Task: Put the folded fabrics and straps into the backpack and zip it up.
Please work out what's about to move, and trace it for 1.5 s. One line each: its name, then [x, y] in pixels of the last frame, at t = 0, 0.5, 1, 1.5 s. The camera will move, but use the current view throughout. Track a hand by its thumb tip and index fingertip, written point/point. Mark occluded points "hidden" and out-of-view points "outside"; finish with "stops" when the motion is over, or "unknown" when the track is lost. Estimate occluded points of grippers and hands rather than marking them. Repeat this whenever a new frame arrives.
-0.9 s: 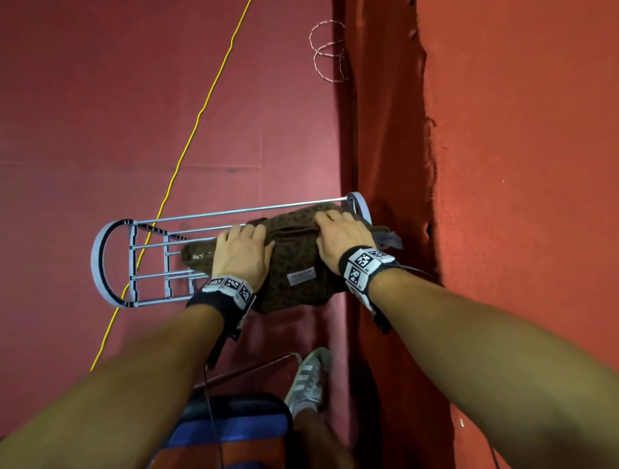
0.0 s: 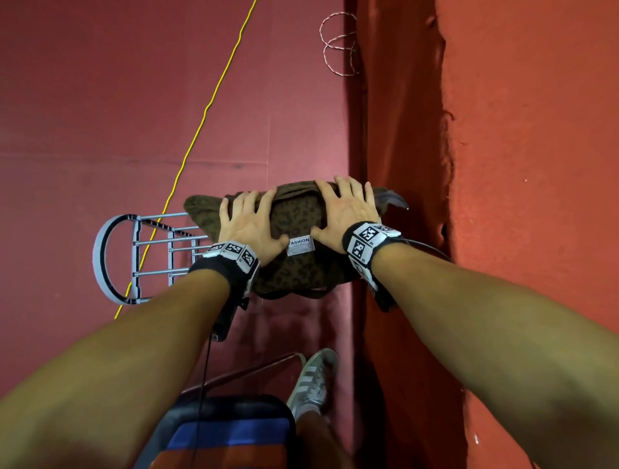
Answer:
leopard-print backpack: [295, 239] [286, 239] [296, 260] [294, 253]
left hand: [289, 236]/[271, 188] [273, 231]/[273, 216] [278, 234]/[275, 217] [280, 220]/[277, 205]
right hand: [309, 230]/[322, 178] [324, 229]/[306, 207] [319, 243]/[310, 207] [317, 234]/[318, 196]

